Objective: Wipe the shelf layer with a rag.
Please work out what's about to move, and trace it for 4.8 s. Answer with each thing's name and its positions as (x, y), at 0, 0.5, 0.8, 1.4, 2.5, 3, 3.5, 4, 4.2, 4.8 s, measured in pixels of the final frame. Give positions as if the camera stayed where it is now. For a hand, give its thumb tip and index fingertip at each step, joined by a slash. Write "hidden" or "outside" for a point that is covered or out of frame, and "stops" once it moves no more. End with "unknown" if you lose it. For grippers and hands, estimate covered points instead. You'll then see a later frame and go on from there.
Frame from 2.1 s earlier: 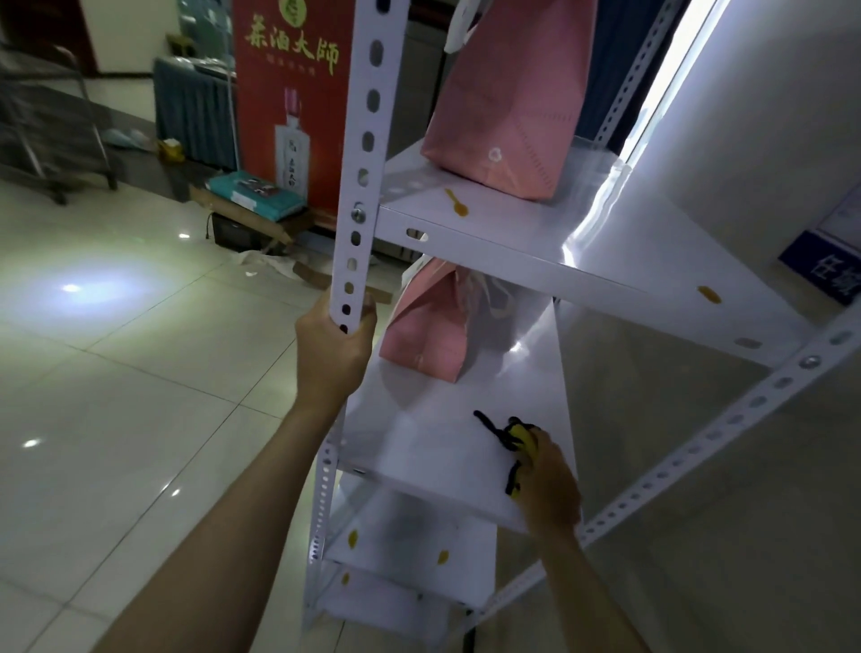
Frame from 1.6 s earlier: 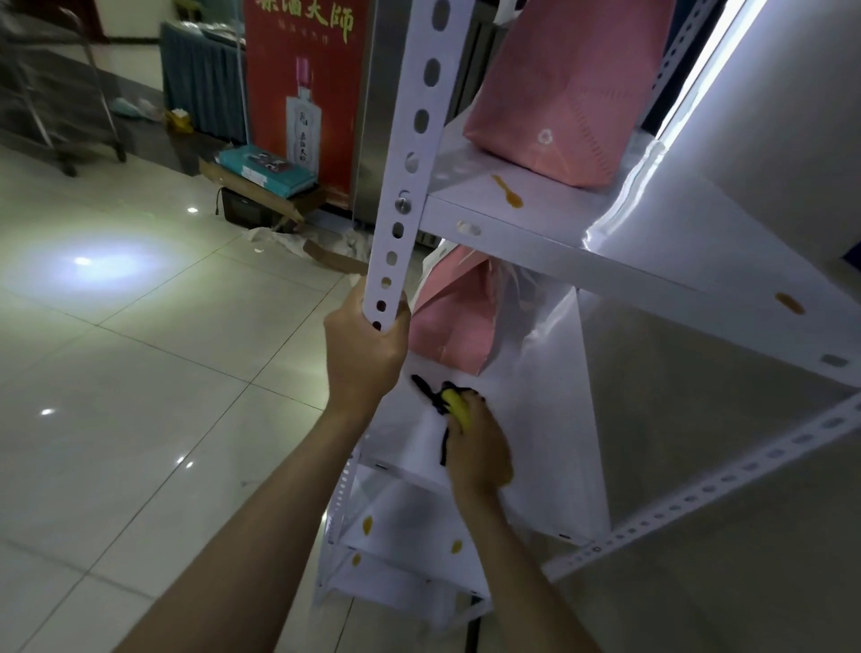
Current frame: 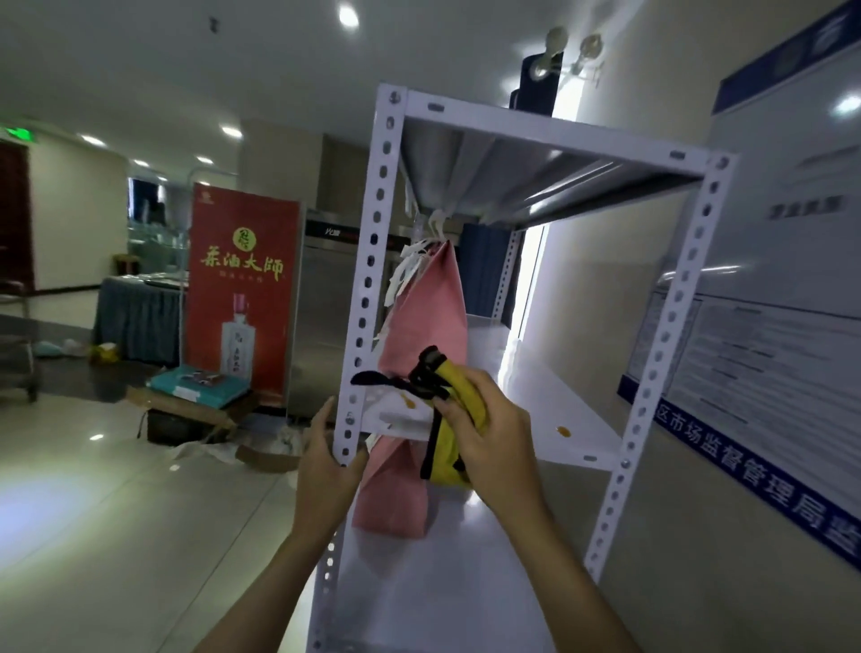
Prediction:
yellow rag with black trim: (449, 411) (395, 381) (406, 408) (400, 410) (519, 382) (549, 398) (439, 400) (557, 408) (547, 411) (402, 404)
left hand: (365, 446)/(340, 401) (362, 433)/(354, 389) (359, 432)/(351, 402) (362, 431)/(350, 410) (363, 440)/(350, 412) (367, 437)/(352, 410) (368, 436)/(352, 409) (369, 437)/(351, 412) (368, 436)/(350, 411) (363, 478)/(353, 457)
right hand: (444, 401)/(443, 374) (383, 378)/(387, 377) (382, 400)/(384, 388) (380, 395)/(378, 372) (507, 368)/(503, 354) (543, 391)/(555, 399) (432, 394)/(445, 391) (555, 405)/(564, 411) (539, 407)/(550, 410) (384, 394)/(400, 390)

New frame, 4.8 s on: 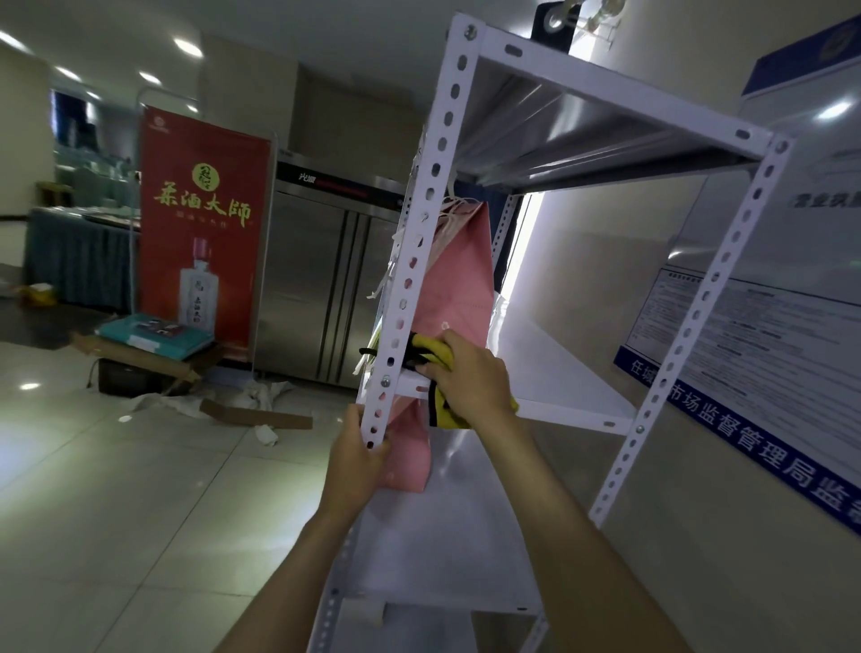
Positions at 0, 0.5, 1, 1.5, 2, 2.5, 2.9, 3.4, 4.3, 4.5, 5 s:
yellow rag with black trim: (437, 369) (435, 520) (437, 632) outside outside outside outside outside outside outside outside
left hand: (387, 439)/(378, 419) (380, 480)/(370, 451) (366, 521)/(352, 497) (351, 582)/(339, 569) (343, 625)/(330, 620) (327, 645)/(322, 636) (324, 644)/(319, 645) outside outside stops
right hand: (420, 358)/(434, 354) (433, 511)/(426, 482) (427, 621)/(427, 588) outside outside outside outside outside outside outside outside

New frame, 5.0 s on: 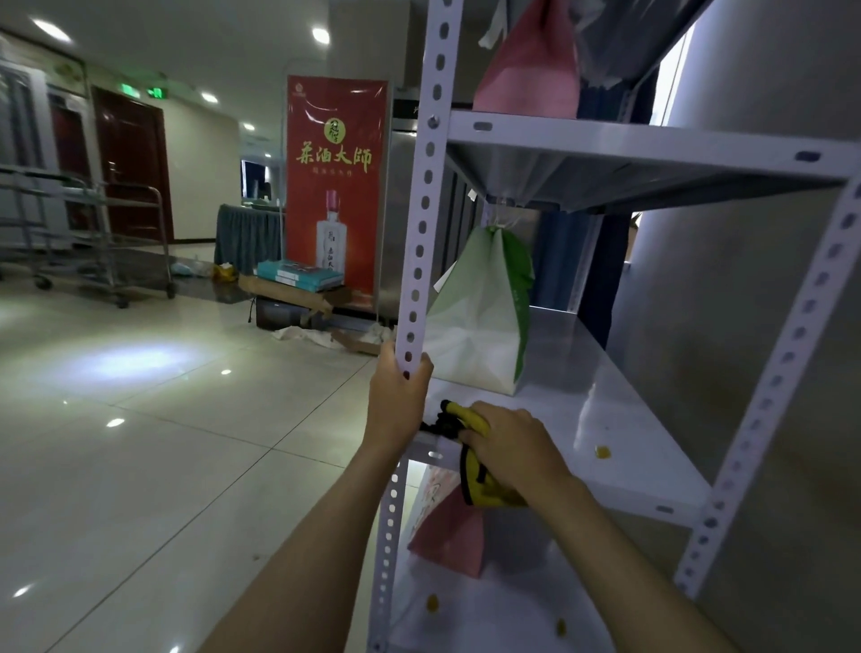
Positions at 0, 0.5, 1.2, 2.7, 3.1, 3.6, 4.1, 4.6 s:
yellow rag with black trim: (471, 451) (451, 432) (596, 466) (580, 430) (580, 438) (591, 392) (577, 422) (572, 571)
left hand: (423, 357)/(415, 363) (423, 356)/(419, 361) (421, 361)/(416, 366) (421, 370)/(413, 371) (419, 369)/(413, 373) (422, 365)/(409, 370) (423, 363)/(411, 371) (415, 434)/(394, 394)
right hand: (466, 427)/(473, 436) (441, 420)/(446, 417) (591, 450)/(572, 441) (585, 420)/(577, 421) (576, 425)/(576, 421) (593, 396)/(594, 387) (576, 414)/(583, 415) (574, 552)/(563, 528)

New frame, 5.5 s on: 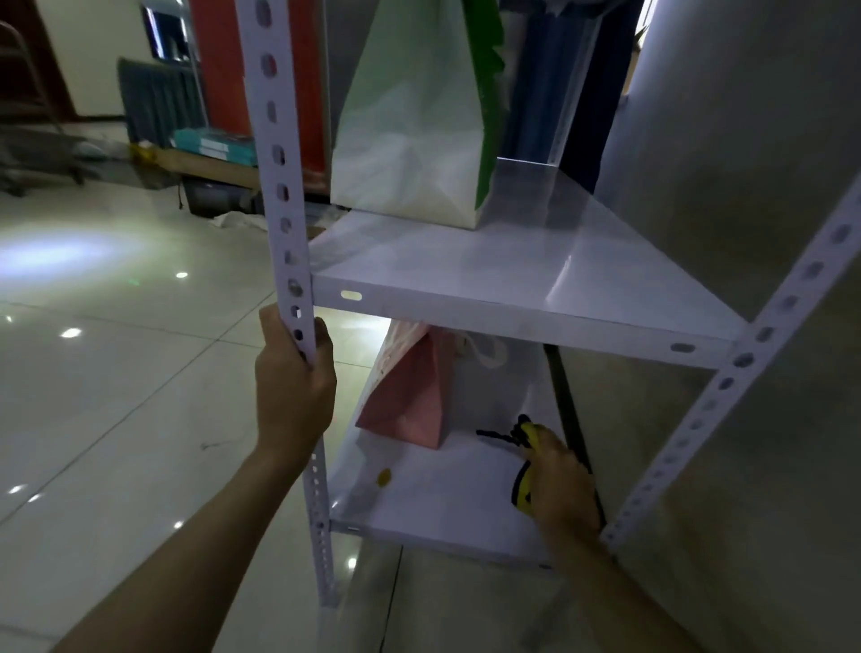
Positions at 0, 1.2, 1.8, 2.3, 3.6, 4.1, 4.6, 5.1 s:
yellow rag with black trim: (527, 460) (501, 451) (485, 492) (422, 495) (420, 497) (360, 472) (359, 504) (362, 502)
left hand: (320, 322)/(306, 326) (313, 329)/(304, 321) (319, 347)/(302, 341) stops
right hand: (534, 455)/(534, 426) (502, 458)/(501, 427) (492, 495)/(499, 468) (427, 488)/(421, 473) (426, 492)/(416, 474) (362, 468)/(360, 458) (357, 499)/(353, 490) (360, 496)/(355, 494)

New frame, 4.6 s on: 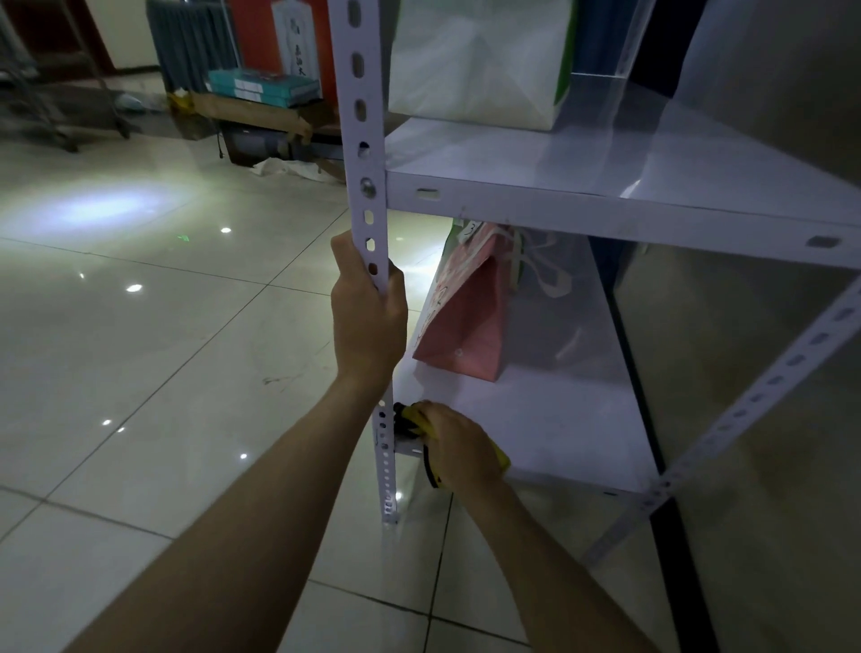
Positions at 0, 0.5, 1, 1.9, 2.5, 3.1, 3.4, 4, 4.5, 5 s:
yellow rag with black trim: (422, 428) (425, 426) (434, 416) (516, 551) (418, 633) (341, 508) (312, 438) (179, 292) hidden hidden
left hand: (388, 262)/(370, 253) (388, 264)/(376, 250) (387, 266)/(373, 260) (480, 434)/(455, 444) (365, 568)/(350, 508) (267, 499)/(241, 455) (279, 422)/(264, 381) (115, 231)/(113, 185) unknown
right hand: (421, 423)/(416, 415) (422, 420)/(417, 419) (437, 414)/(430, 414) (533, 516)/(514, 472) outside/(473, 574) (331, 605)/(359, 474) (313, 465)/(320, 388) (156, 241)/(190, 201) unknown

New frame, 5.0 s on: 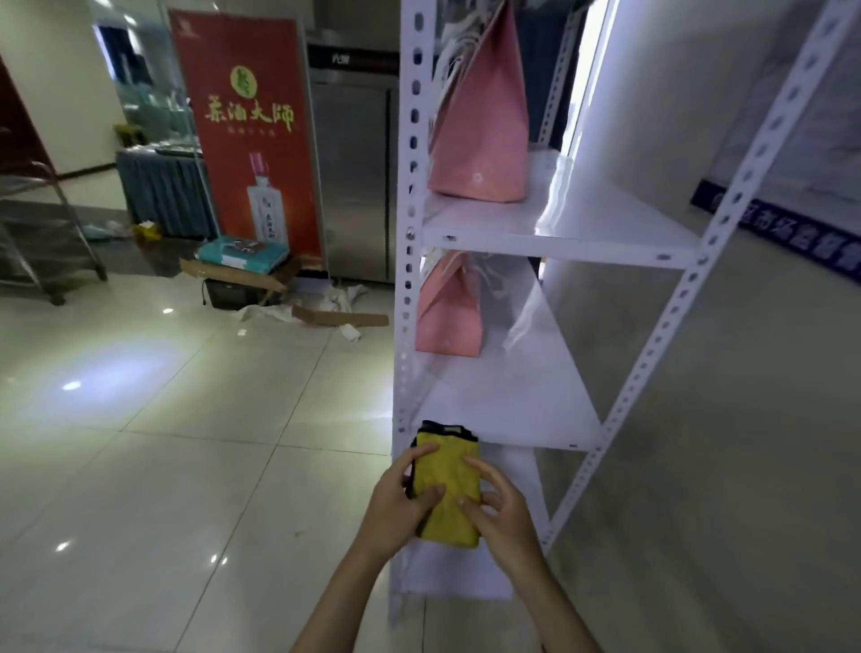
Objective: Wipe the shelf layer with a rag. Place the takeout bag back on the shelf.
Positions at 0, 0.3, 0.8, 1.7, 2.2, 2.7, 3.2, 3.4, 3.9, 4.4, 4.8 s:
yellow rag with black trim: (445, 486) (486, 422) (496, 407) (509, 402) (509, 402) (509, 402) (509, 402) (509, 402) (509, 402) hidden hidden
left hand: (440, 489)/(438, 451) (482, 424)/(483, 389) (489, 402)/(487, 379) (374, 467)/(375, 461) (157, 450)/(164, 448) (157, 383)/(165, 384) (244, 300)/(249, 303) (263, 285)/(268, 288) (282, 249)/(287, 253) (346, 245)/(351, 247) (381, 225)/(385, 229)
right hand: (456, 496)/(462, 460) (499, 431)/(505, 397) (510, 410)/(510, 392) (430, 480)/(437, 485) (241, 449)/(249, 446) (233, 388)/(240, 389) (289, 318)/(292, 320) (297, 304)/(301, 307) (303, 268)/(303, 275) (352, 261)/(354, 264) (381, 240)/(379, 242)

